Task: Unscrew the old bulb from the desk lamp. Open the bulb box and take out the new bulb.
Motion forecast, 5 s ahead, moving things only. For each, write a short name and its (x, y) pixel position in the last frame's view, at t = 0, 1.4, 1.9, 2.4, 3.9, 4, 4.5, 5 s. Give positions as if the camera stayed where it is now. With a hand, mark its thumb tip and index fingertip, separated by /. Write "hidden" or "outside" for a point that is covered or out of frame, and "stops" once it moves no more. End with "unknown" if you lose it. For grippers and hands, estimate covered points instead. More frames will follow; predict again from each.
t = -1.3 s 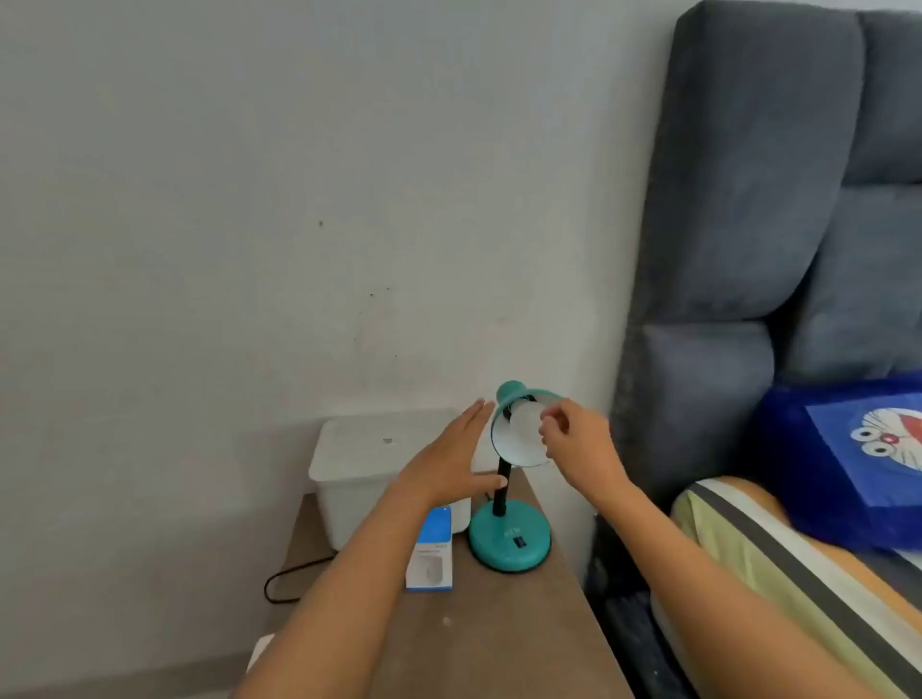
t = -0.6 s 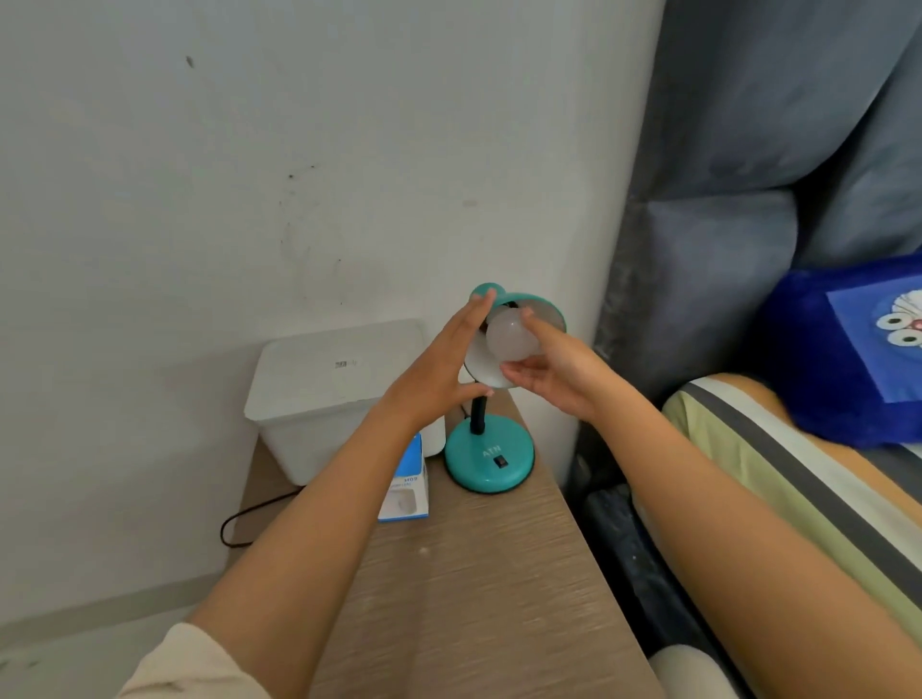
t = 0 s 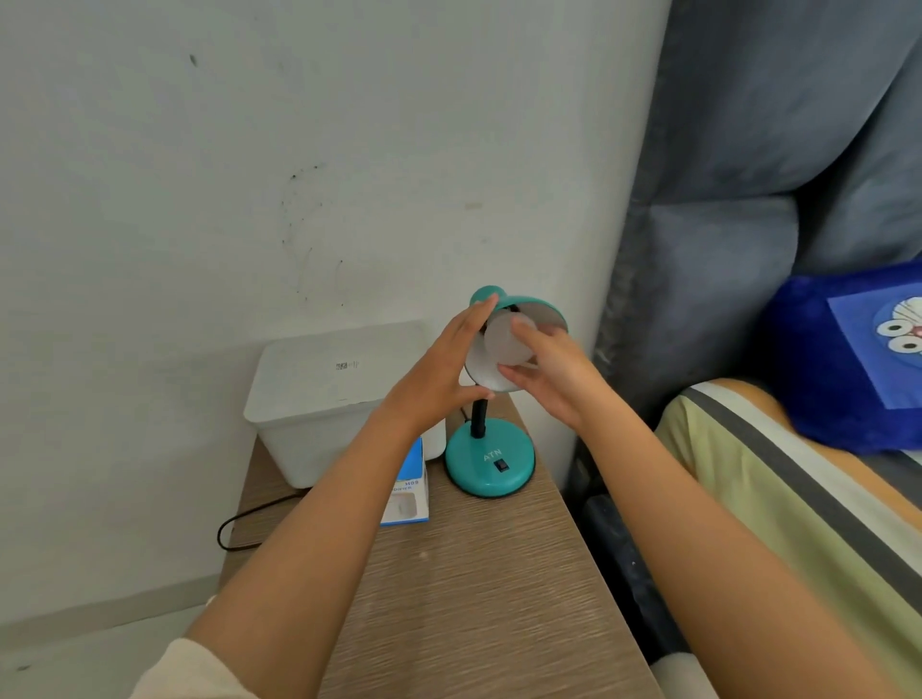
white light bulb: (509, 337) (510, 341) (513, 337) (513, 339) (513, 334) (510, 334) (524, 412) (465, 502)
left hand: (497, 391)/(492, 299) (495, 392)/(492, 298) (492, 393)/(491, 297) (496, 390)/(492, 296) (492, 392)/(491, 297) (490, 391)/(488, 294) (478, 383)/(473, 302) (423, 479)/(371, 427)
right hand: (509, 320)/(508, 321) (500, 318)/(512, 315) (498, 315)/(516, 313) (493, 319)/(519, 318) (489, 333)/(517, 300) (487, 327)/(515, 300) (496, 409)/(518, 370) (445, 510)/(473, 471)

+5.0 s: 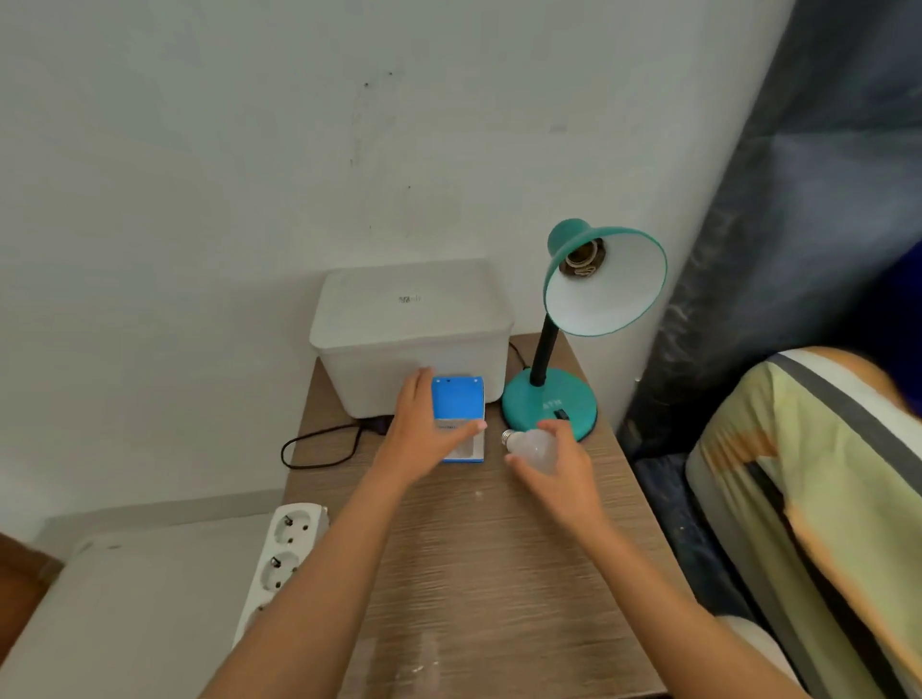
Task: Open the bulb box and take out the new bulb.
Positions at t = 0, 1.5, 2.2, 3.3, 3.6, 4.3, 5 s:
white light bulb: (532, 447) (508, 454) stops
white light bulb: hidden hidden (446, 431) (459, 417) (464, 426) (512, 387) (494, 401)
blue and white bulb box: (460, 415) (447, 438) (449, 442) stops
left hand: (486, 420)/(433, 364) (462, 457)/(425, 389) (467, 463)/(413, 378) (465, 464)/(414, 384) (466, 465)/(417, 384) (468, 470)/(419, 385) (463, 470)/(424, 398)
right hand: (506, 453)/(536, 417) (439, 430)/(435, 400) (470, 362)/(478, 350) (437, 430)/(445, 395) (441, 433)/(450, 399) (491, 379)/(502, 373) (474, 409)/(488, 380)

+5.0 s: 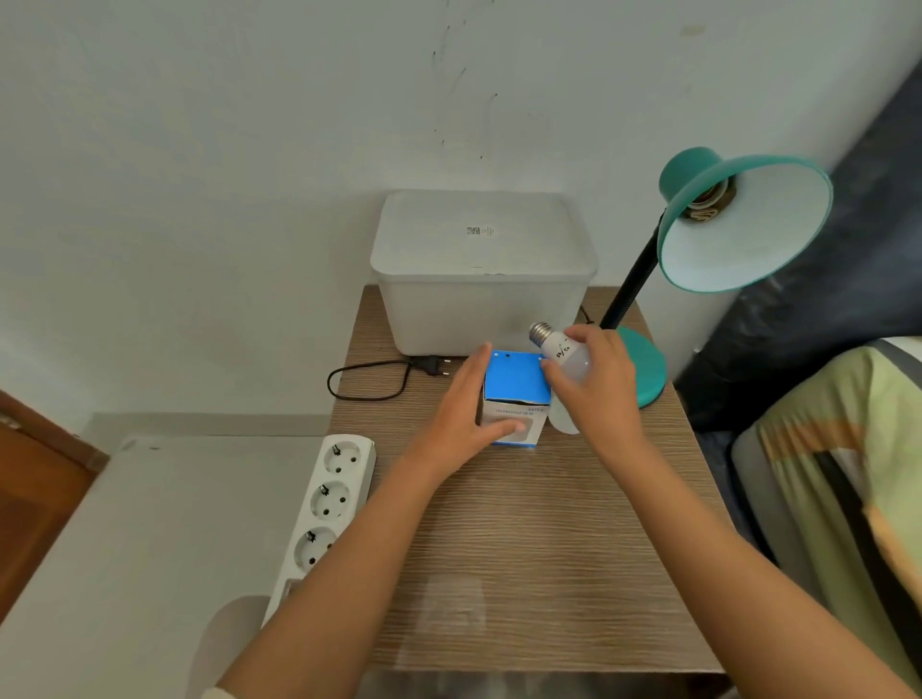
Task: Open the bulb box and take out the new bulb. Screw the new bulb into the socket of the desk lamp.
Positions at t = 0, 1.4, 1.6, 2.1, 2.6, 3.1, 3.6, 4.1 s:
white light bulb: (566, 353) (555, 354) (577, 355) (773, 227) (735, 214) (739, 216) (730, 219) (723, 218)
blue and white bulb box: (516, 396) (515, 394) (520, 395) (540, 408) stops
left hand: (524, 422)/(487, 341) (523, 411)/(484, 339) (530, 411)/(492, 339) (705, 306)/(722, 143) (707, 284)/(759, 137) (695, 297)/(742, 155) (684, 298)/(729, 160) (686, 297)/(733, 157)
right hand: (544, 359)/(562, 329) (537, 359)/(555, 331) (554, 359)/(573, 334) (740, 246)/(782, 199) (714, 228)/(761, 174) (717, 202)/(778, 173) (707, 213)/(749, 195) (718, 197)/(729, 215)

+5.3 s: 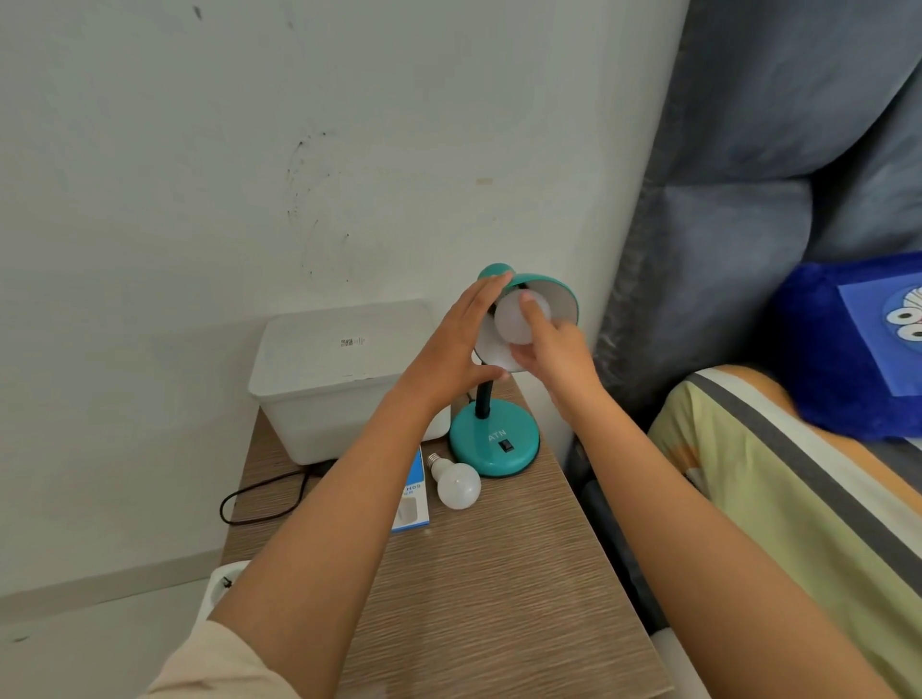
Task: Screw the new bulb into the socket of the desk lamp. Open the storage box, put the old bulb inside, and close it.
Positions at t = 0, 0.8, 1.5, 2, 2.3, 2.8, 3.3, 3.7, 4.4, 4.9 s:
left hand: (510, 374)/(505, 275) (509, 376)/(506, 277) (509, 377)/(506, 275) (511, 374)/(507, 275) (512, 375)/(508, 273) (482, 387)/(481, 294) (320, 368)/(287, 339) (287, 365)/(280, 356) (287, 362)/(279, 348) (299, 386)/(272, 361)
right hand: (515, 297)/(520, 317) (500, 311)/(537, 293) (494, 311)/(537, 287) (506, 305)/(541, 285) (504, 307)/(535, 292) (518, 346)/(535, 327) (400, 384)/(418, 369) (418, 343)/(436, 343) (423, 337)/(438, 329) (404, 363)/(443, 331)

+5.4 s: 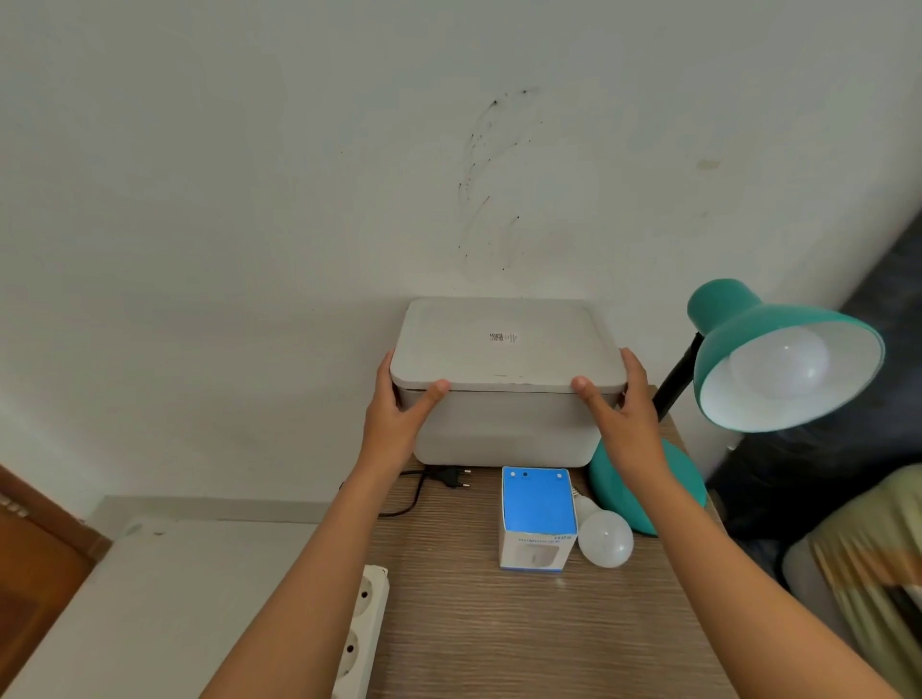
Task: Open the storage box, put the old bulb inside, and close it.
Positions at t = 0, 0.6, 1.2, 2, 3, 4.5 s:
white light bulb: (602, 535) (602, 535) (602, 535) (602, 535) (602, 535) (548, 349)
white storage box lid: (506, 343) (507, 341) (492, 319) (557, 654) (549, 660) (558, 676)
left hand: (451, 379)/(409, 346) (464, 390)/(431, 337) (446, 393)/(402, 313) outside outside/(429, 688) (482, 392)/(419, 350)
right hand: (574, 378)/(617, 345) (569, 360)/(617, 330) (568, 349)/(627, 306) outside outside (523, 360)/(546, 320)

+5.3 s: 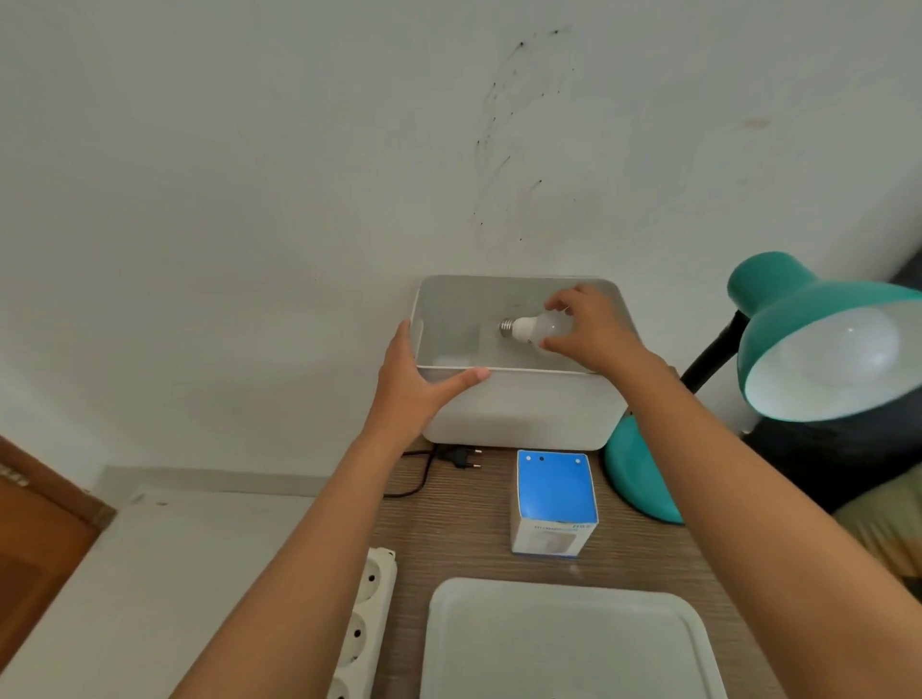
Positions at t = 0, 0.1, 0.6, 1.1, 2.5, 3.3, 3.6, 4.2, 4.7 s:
white light bulb: (545, 330) (545, 330) (550, 313) (555, 347) (555, 347) hidden hidden hidden hidden
white storage box lid: (569, 656) (569, 656) (569, 656) (569, 656) (561, 509) (525, 330) (523, 319) (525, 321) (530, 338)
left hand: (491, 371)/(415, 317) (492, 372)/(415, 317) (490, 371)/(415, 316) (462, 434)/(431, 400) (455, 580)/(414, 526) (459, 328)/(438, 323) (458, 317)/(438, 316) (450, 316)/(428, 312) (370, 468)/(333, 427)
right hand: (541, 342)/(547, 307) (545, 340)/(549, 309) (559, 319)/(558, 288) (606, 418)/(622, 369) (736, 632)/(751, 580) (617, 340)/(627, 352) (611, 326)/(620, 334) (611, 334)/(623, 320) (497, 431)/(500, 399)

